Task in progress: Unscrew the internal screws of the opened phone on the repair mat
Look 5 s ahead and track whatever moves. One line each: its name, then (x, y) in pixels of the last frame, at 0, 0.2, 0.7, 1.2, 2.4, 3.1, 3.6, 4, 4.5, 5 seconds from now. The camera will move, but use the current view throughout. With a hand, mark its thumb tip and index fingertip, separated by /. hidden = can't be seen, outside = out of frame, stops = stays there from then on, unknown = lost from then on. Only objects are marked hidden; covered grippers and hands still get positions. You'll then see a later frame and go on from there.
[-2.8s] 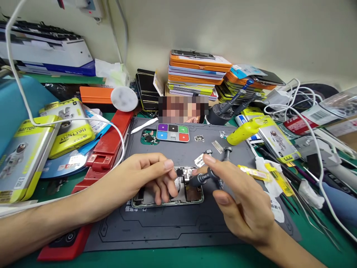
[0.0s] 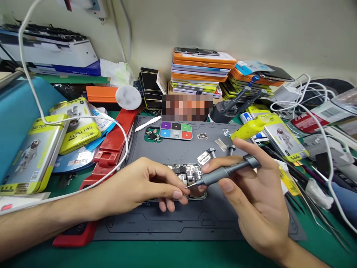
gray precision screwdriver: (222, 173) (221, 175) (222, 173) (224, 174) (218, 172) (214, 169) (215, 169) (220, 166) stops
left hand: (189, 192)/(189, 199) (188, 192)/(189, 198) (189, 189)/(186, 196) (189, 191)/(186, 194) (189, 194)/(187, 197) (188, 194)/(187, 197) (191, 194)/(189, 198) (188, 183)/(189, 195) (185, 166)/(177, 191) (181, 161)/(168, 190)
right hand: (226, 179)/(238, 142) (225, 178)/(235, 143) (225, 178)/(237, 143) (227, 178)/(243, 142) (224, 175)/(232, 141) (222, 169)/(225, 140) (223, 168)/(225, 138) (232, 160)/(231, 133) stops

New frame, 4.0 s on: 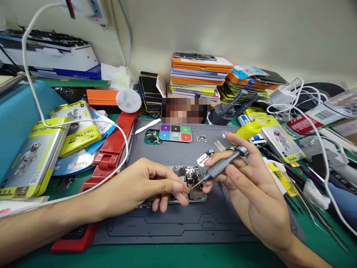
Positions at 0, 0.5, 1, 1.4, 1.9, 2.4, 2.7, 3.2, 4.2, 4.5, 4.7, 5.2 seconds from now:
gray precision screwdriver: (219, 167) (219, 168) (220, 168) (219, 168) (219, 169) (218, 169) (232, 172) (215, 186) (208, 186) (207, 186) (206, 186) (208, 191)
left hand: (188, 185)/(189, 196) (185, 168)/(177, 193) (181, 163)/(168, 192) (180, 162)/(164, 189) (182, 165)/(162, 190) (185, 168)/(163, 194) (182, 163)/(163, 189) (183, 169)/(159, 192) (183, 166)/(161, 195) (181, 167)/(159, 195) (182, 178)/(154, 205) (188, 182)/(149, 203)
right hand: (230, 162)/(229, 135) (229, 162)/(228, 136) (229, 163)/(228, 136) (228, 165)/(226, 137) (229, 165)/(227, 138) (226, 164)/(224, 137) (234, 176)/(255, 141) (212, 194)/(220, 169) (211, 196)/(207, 163) (214, 192)/(206, 167) (215, 192)/(206, 169) (216, 193)/(203, 174)

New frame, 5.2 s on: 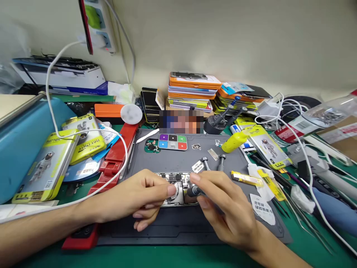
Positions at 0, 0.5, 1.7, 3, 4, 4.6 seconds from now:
gray precision screwdriver: (196, 192) (200, 197) (208, 177) stops
left hand: (180, 185)/(147, 203) (178, 196)/(162, 202) (183, 195)/(182, 198) (182, 193)/(182, 197) (182, 194)/(181, 199) (183, 196)/(181, 201)
right hand: (204, 195)/(191, 177) (197, 195)/(189, 180) (216, 179)/(215, 155) (213, 178)/(213, 154) stops

